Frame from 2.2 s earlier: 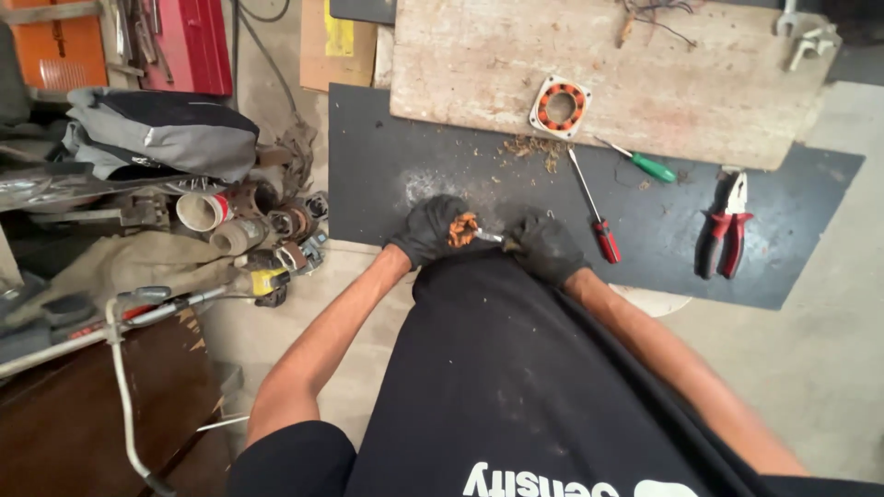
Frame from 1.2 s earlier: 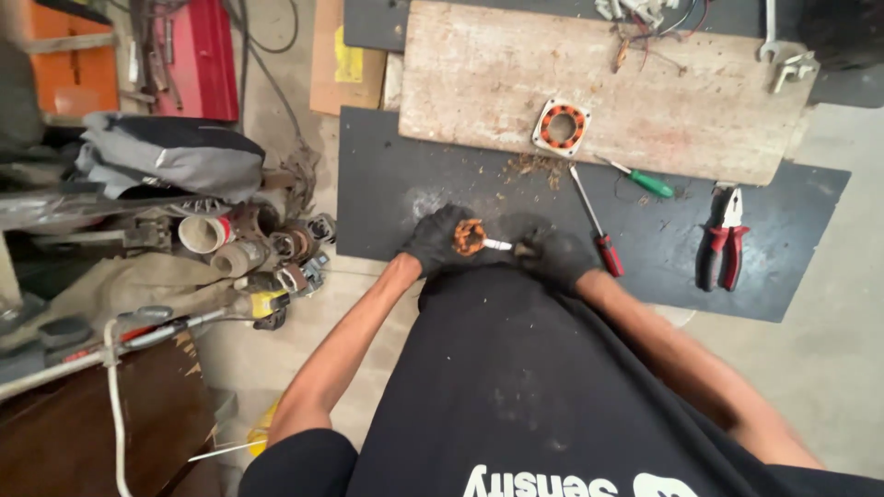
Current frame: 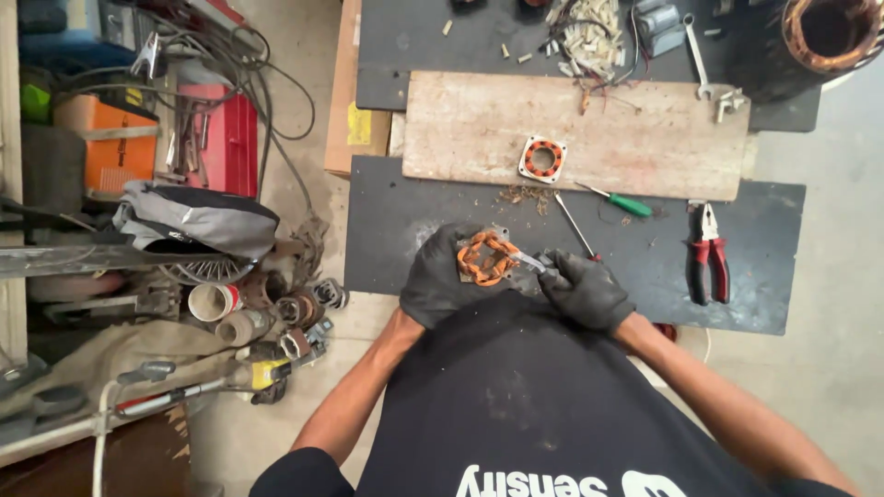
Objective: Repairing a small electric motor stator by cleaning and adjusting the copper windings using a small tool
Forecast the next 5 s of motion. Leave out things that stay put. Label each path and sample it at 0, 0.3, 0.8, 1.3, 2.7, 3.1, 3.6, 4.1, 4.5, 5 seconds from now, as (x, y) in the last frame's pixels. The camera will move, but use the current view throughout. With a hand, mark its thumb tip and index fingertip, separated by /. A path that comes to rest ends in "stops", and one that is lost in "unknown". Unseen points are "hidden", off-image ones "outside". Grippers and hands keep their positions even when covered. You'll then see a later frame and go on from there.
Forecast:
small stator with loose copper windings: (486, 258) (498, 239) (456, 221) (471, 224) (456, 240) (461, 238) (466, 245) stops
small knife with dark handle: (544, 269) (544, 255) (587, 229) (570, 234) (506, 254) stops
left hand: (512, 293)/(496, 236) (520, 287)/(505, 232) (472, 248)/(462, 204) (474, 223)/(475, 207) (461, 267)/(445, 216) (467, 256)/(454, 220) (474, 258)/(466, 227) (478, 263)/(468, 231) (475, 255)/(464, 228) (470, 259)/(461, 231)
right hand: (538, 279)/(539, 258) (538, 267)/(544, 251) (568, 255)/(582, 235) (550, 257)/(555, 244) (516, 261)/(519, 256) (514, 256)/(522, 258) (523, 266)/(526, 260) (521, 265)/(525, 254) stops

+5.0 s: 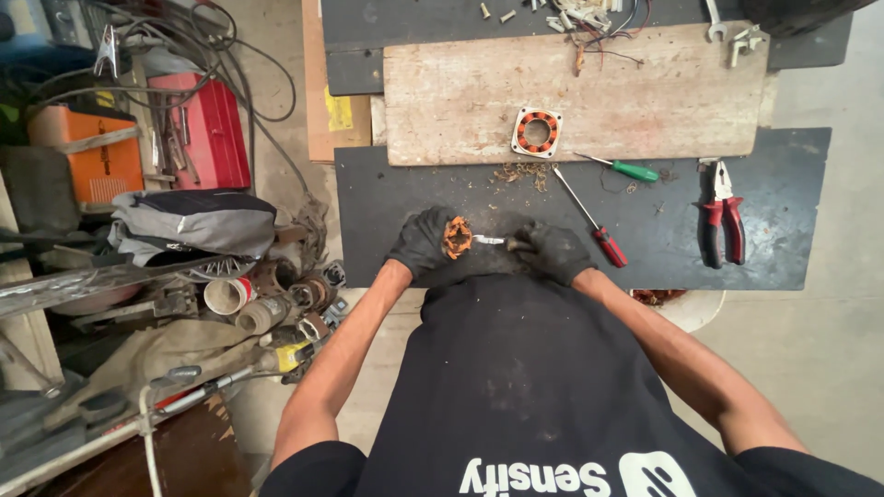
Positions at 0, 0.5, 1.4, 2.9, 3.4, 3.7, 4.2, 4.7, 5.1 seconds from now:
small stator with loose copper windings: (457, 237) (460, 240) (469, 242) (456, 239) (456, 234) (450, 224) (445, 208) (449, 229) (453, 236)
left hand: (467, 248)/(454, 220) (469, 249)/(460, 219) (477, 246)/(473, 225) (467, 243)/(455, 211) (466, 238)/(455, 210) (449, 202)/(448, 199) (432, 192)/(450, 195) (448, 227)/(449, 229) (463, 247)/(451, 225)
right hand: (518, 255)/(517, 235) (509, 256)/(512, 236) (512, 259)/(513, 231) (503, 256)/(507, 237) (501, 257)/(509, 237) (496, 254)/(507, 233) (496, 254)/(501, 229) (505, 257)/(508, 228) (508, 253)/(508, 234)

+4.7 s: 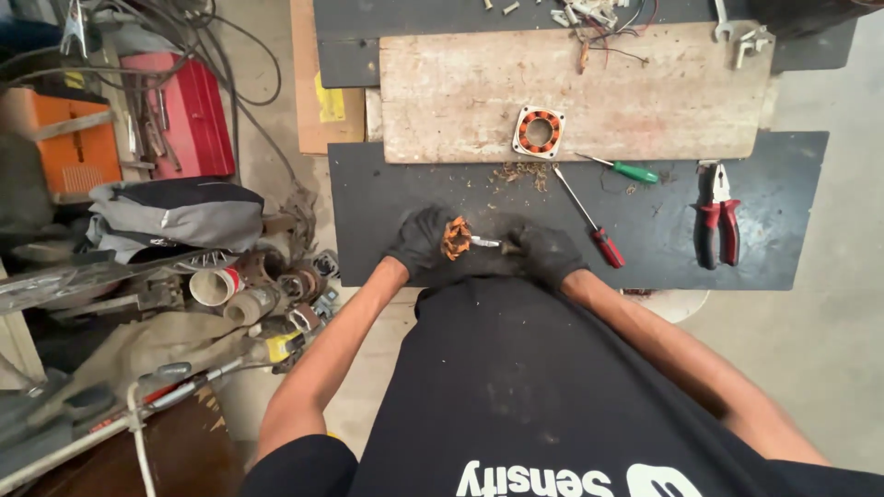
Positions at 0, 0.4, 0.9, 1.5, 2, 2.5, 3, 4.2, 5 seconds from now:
left hand: (456, 237)/(455, 237) (467, 251)/(454, 228) (466, 251)/(453, 220) (462, 252)/(452, 222) (460, 245)/(448, 217) (469, 248)/(456, 220) (468, 245)/(456, 217) (463, 220)/(456, 191) (460, 224)/(462, 204)

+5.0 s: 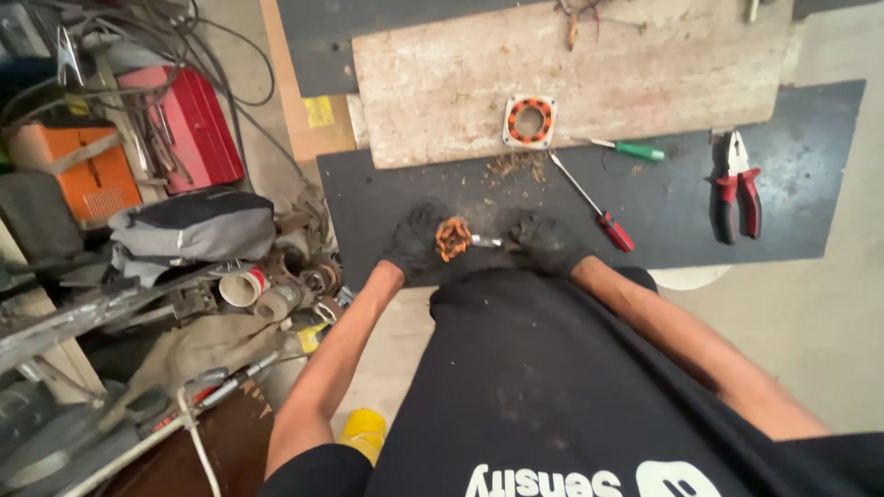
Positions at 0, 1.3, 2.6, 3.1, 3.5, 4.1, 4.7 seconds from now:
small stator with loose copper windings: (452, 239) (467, 242) (460, 236) (471, 236) (471, 237) (471, 237) (462, 239)
left hand: (458, 240)/(458, 217) (476, 260)/(457, 223) (467, 257)/(454, 217) (473, 252)/(462, 222) (465, 249)/(461, 223) (471, 247)/(460, 214) (533, 248)/(526, 214)
right hand: (513, 265)/(514, 236) (510, 273)/(523, 251) (535, 273)/(536, 257) (528, 268)/(533, 252) (524, 263)/(533, 249) (526, 262)/(526, 248) (528, 263)/(526, 227)

